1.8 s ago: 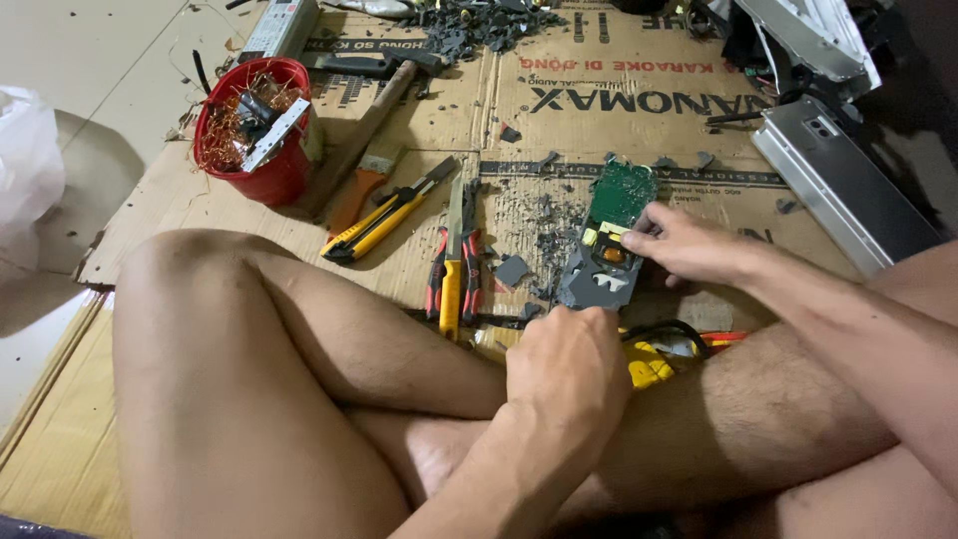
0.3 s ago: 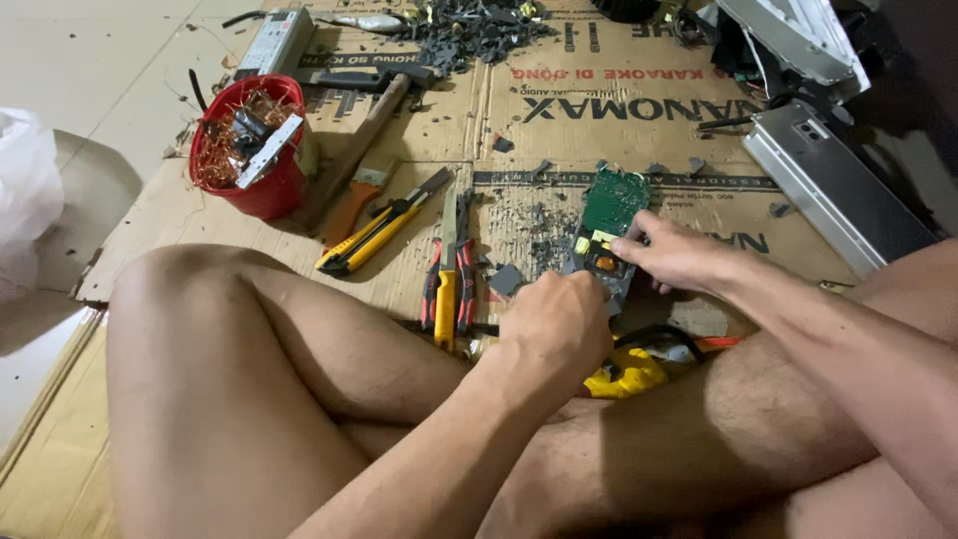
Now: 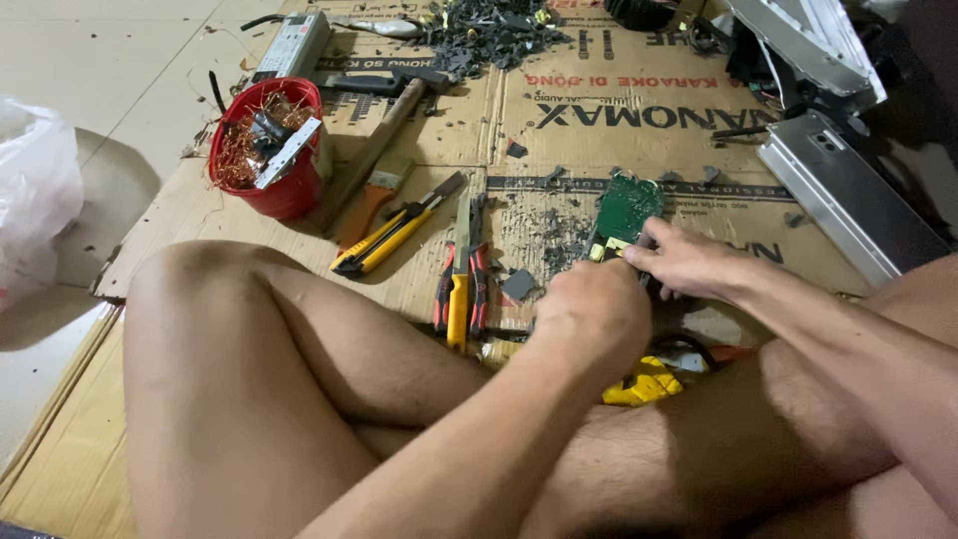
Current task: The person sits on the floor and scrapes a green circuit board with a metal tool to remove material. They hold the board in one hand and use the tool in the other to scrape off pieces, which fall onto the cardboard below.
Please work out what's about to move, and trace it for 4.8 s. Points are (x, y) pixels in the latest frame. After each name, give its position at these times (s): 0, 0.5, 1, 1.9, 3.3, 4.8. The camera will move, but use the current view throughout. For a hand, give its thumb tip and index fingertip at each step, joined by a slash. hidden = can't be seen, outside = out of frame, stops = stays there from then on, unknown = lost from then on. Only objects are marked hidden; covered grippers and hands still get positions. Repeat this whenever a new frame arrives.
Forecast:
left hand: (616, 302)/(618, 318) (604, 345)/(621, 314) (611, 294)/(624, 295) (606, 325)/(622, 307) (585, 290)/(581, 313) (593, 306)/(595, 290)
right hand: (629, 258)/(642, 260) (628, 255)/(644, 258) (627, 251)/(643, 255) (636, 282)/(643, 301) (613, 288)/(620, 246) (623, 276)/(626, 237)

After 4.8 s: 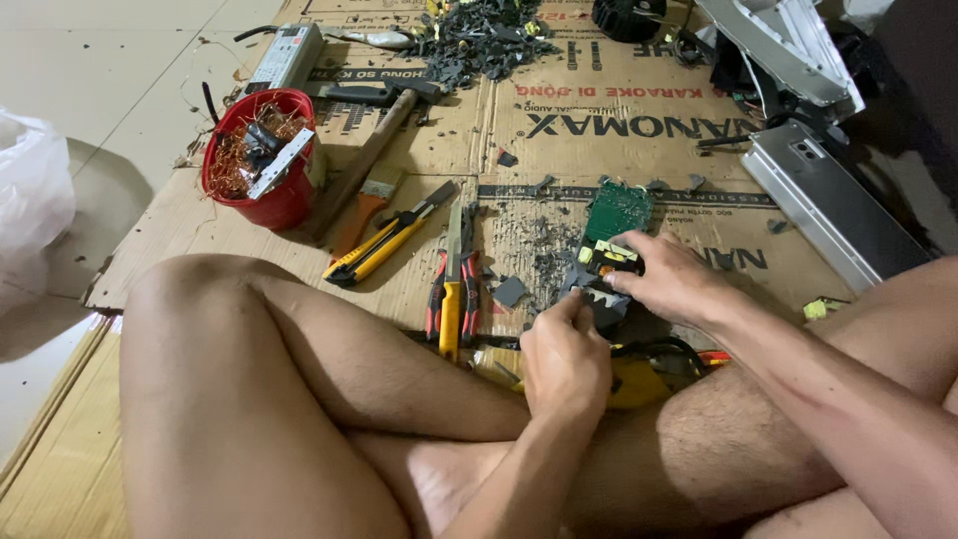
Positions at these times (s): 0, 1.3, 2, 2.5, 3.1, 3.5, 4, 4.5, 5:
left hand: (580, 314)/(582, 297) (589, 316)/(601, 308) (590, 292)/(581, 303) (580, 336)/(580, 293) (584, 302)/(595, 316) (603, 289)/(584, 303) (655, 311)/(607, 310) (507, 317)/(510, 314) (571, 300)/(577, 308)
right hand: (610, 283)/(613, 245) (606, 276)/(631, 258) (604, 275)/(632, 261) (602, 276)/(632, 260) (604, 281)/(635, 262) (602, 280)/(622, 262) (624, 291)/(634, 268) (629, 273)/(638, 262) (646, 290)/(655, 267)

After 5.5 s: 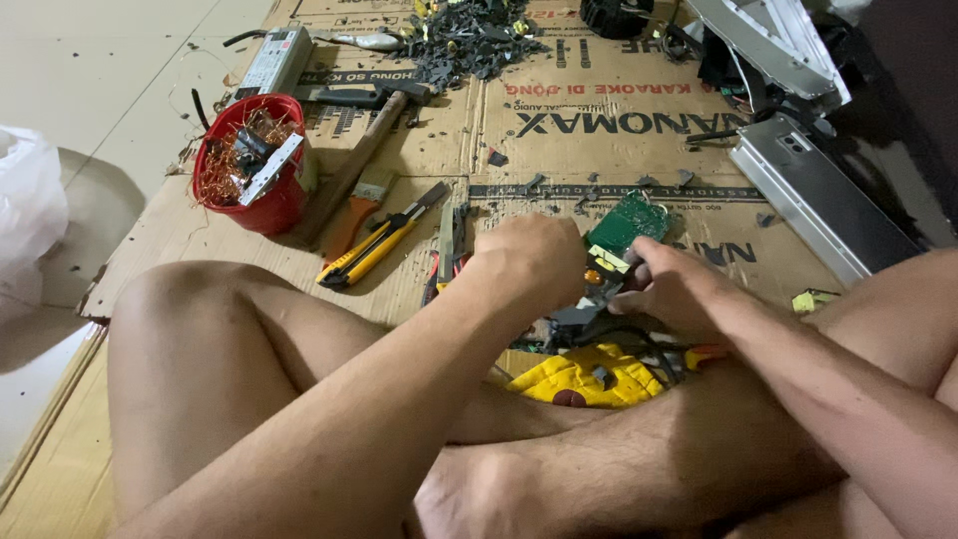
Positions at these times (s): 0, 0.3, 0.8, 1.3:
green circuit board with gray coating: (609, 260) (631, 243) (574, 279) (564, 275)
left hand: (565, 260)/(556, 271) (594, 283)/(569, 278) (502, 261)/(500, 272) (535, 245)/(521, 253)
right hand: (603, 302)/(619, 274) (602, 322)/(620, 286) (549, 306)/(584, 307) (580, 299)/(599, 252)

